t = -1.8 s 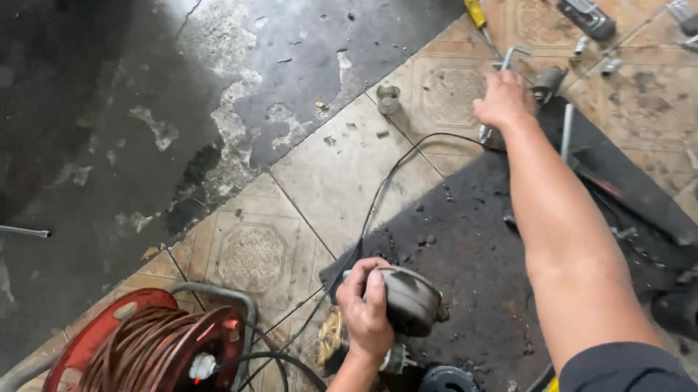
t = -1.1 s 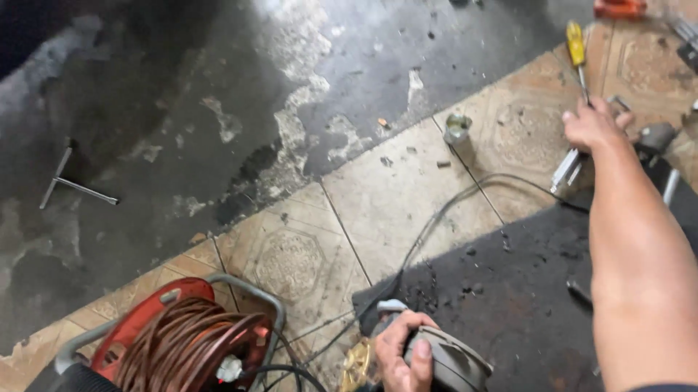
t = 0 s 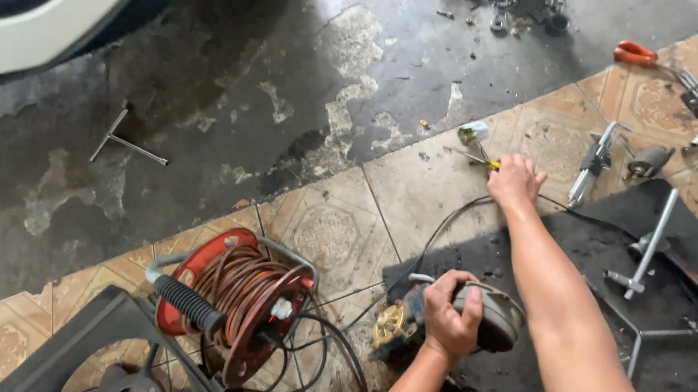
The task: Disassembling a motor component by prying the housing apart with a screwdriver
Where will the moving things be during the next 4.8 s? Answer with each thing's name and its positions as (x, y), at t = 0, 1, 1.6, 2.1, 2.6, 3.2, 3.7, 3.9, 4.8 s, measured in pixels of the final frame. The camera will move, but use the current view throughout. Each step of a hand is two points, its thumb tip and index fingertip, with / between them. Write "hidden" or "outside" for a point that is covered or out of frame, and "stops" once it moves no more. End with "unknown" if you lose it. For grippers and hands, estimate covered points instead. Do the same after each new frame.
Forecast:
round gray metal motor housing: (491, 317) outside hidden hidden hidden hidden outside outside outside
yellow-handled screwdriver: (486, 163) hidden outside outside outside outside outside outside outside
left hand: (475, 293)/(478, 285) outside unknown
right hand: (494, 171)/(501, 166) outside unknown

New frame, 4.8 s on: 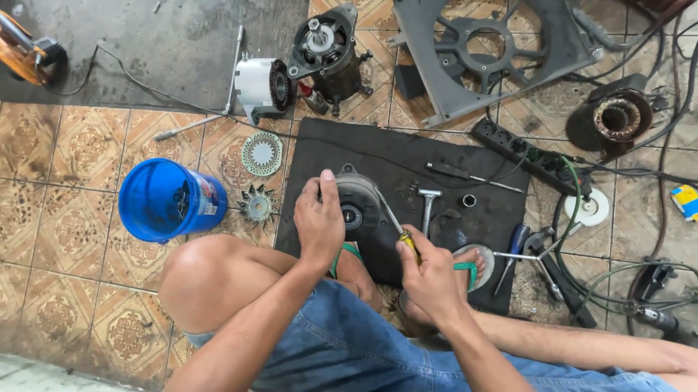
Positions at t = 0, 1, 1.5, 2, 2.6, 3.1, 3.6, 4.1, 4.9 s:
round gray metal motor housing: (357, 205) (399, 232) (427, 243) (402, 246) (404, 248) (407, 253) (408, 250) (407, 241) (404, 246)
yellow-handled screwdriver: (402, 233) (473, 251) (483, 264) (460, 297) (464, 304) (471, 311) (462, 298) (460, 273) (476, 299)
left hand: (319, 175)/(333, 181) (360, 213)/(387, 218) (397, 213)/(416, 214) (369, 202)/(394, 214) (375, 203)/(400, 217) (383, 209)/(404, 221) (386, 213)/(402, 222) (389, 207)/(409, 215) (370, 209)/(393, 215)
right hand: (401, 248)/(400, 230) (479, 266)/(464, 258) (430, 266)/(470, 263) (471, 320)/(461, 302) (469, 326)/(467, 300) (477, 330)/(467, 307) (467, 315)/(451, 298) (466, 289)/(471, 260) (485, 317)/(470, 312)

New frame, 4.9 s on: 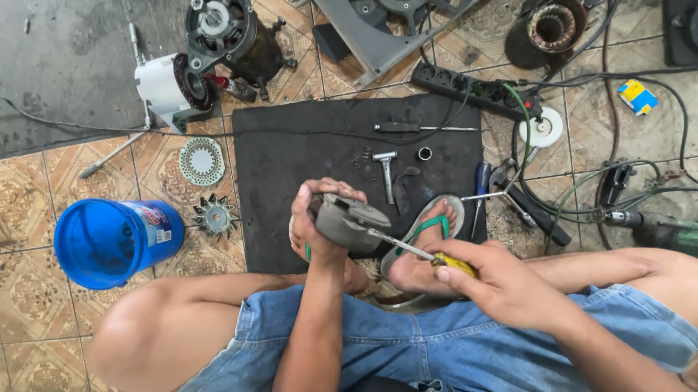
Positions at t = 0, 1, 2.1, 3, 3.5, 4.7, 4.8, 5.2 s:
round gray metal motor housing: (349, 221) (361, 214) (372, 218) (359, 210) (363, 211) (377, 215) (380, 215) (378, 223)
yellow-handled screwdriver: (432, 257) (421, 230) (435, 234) (419, 239) (419, 237) (435, 211) (428, 206) (423, 213)
left hand: (304, 191)/(329, 192) (322, 183)/(349, 186) (324, 192)/(350, 196) (323, 179)/(339, 186) (334, 184)/(337, 189) (339, 202)/(354, 205) (346, 200)/(362, 206) (338, 182)/(369, 195)
right hand: (442, 273)/(430, 271) (422, 248)/(413, 228) (448, 257)/(448, 226) (429, 250)/(421, 266) (413, 250)/(423, 256) (392, 243)/(410, 212) (390, 235)/(418, 217) (382, 250)/(408, 220)

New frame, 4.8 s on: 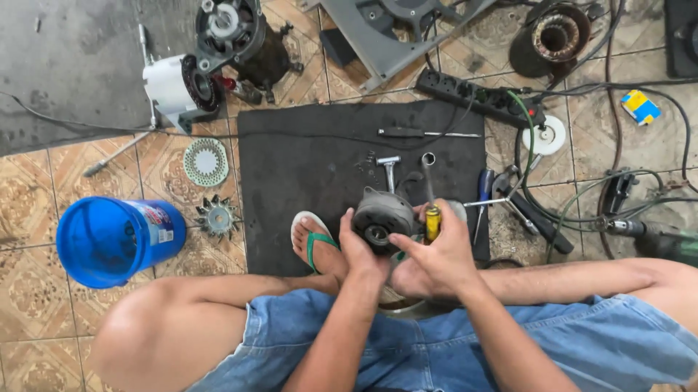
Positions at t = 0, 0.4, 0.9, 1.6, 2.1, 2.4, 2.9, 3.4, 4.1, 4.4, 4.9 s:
round gray metal motor housing: (383, 220) (382, 227) (359, 228) (370, 230) (375, 235) (363, 224) (441, 254) (372, 219) (385, 221) stops
yellow-handled screwdriver: (432, 211) (427, 218) (426, 273) (428, 253) (446, 251) (463, 232) (487, 210) (442, 266) (436, 265) (436, 263) (430, 264)
left hand: (349, 204)/(365, 210) (343, 185)/(372, 199) (310, 183)/(354, 201) (325, 187)/(368, 200) (323, 198)/(356, 211) (299, 210)/(329, 211) (372, 196)/(415, 203) (328, 198)/(356, 195) (343, 203)/(369, 198) (344, 206)/(369, 198) (350, 208)/(372, 200)
right hand: (393, 240)/(421, 222) (385, 254)/(412, 225) (435, 289)/(436, 299) (433, 269)/(432, 264) (452, 263)/(448, 258) (428, 275)/(442, 240) (473, 277)/(473, 228) (457, 284)/(447, 262) (440, 276)/(443, 251) (438, 275)/(442, 248) (435, 279)/(429, 263)

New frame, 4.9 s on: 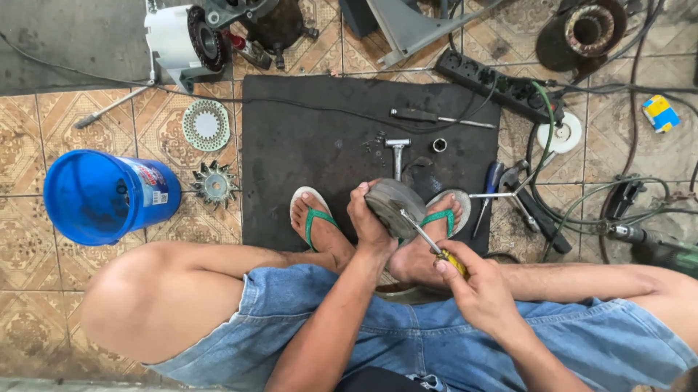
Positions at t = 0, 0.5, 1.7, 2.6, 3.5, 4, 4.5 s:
round gray metal motor housing: (395, 208) (381, 199) (410, 217) (498, 249) (521, 270) (519, 271) (559, 247)
yellow-handled screwdriver: (438, 252) (474, 254) (455, 252) (521, 300) (566, 268) (566, 274) (621, 273)
left hand: (359, 189)/(383, 183) (333, 173)/(368, 174) (381, 178)/(413, 190) (495, 193)/(506, 217) (542, 226)/(533, 241) (538, 223)/(530, 241) (477, 185)/(488, 202)
right hand: (442, 268)/(436, 251) (477, 272)/(477, 249) (461, 264)/(451, 257) (530, 304)/(514, 305) (518, 281)/(553, 263) (515, 282)/(553, 268) (552, 261)/(599, 266)

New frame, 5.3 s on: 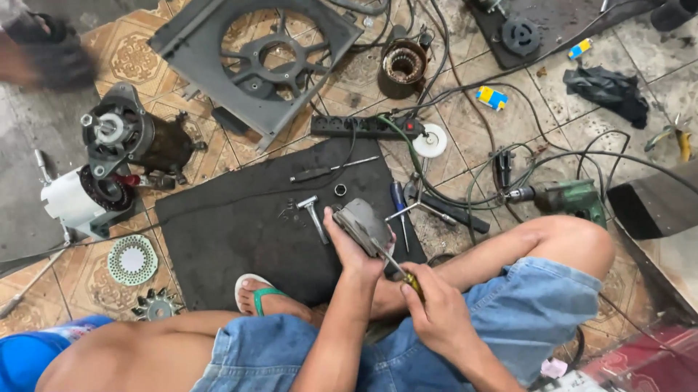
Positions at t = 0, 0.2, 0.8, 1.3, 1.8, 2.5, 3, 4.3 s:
round gray metal motor housing: (362, 226) (358, 228) (354, 229) (358, 229) (356, 231) (334, 234) (312, 245) (318, 243)
yellow-handled screwdriver: (406, 275) (404, 272) (385, 266) (393, 277) (402, 269) (393, 276) (356, 277) (354, 276)
left hand: (324, 210)/(361, 209) (319, 215)/(353, 210) (314, 220)/(347, 213) (323, 217)/(347, 210) (313, 223)/(340, 216) (300, 228)/(327, 216) (277, 241)/(304, 228) (282, 245)/(306, 228)
right hand: (407, 291)/(402, 268) (406, 288)/(402, 264) (396, 285)/(388, 262) (392, 286)/(380, 279) (405, 282)/(403, 260) (395, 289)/(389, 259) (362, 293)/(359, 268) (358, 291)/(352, 271)

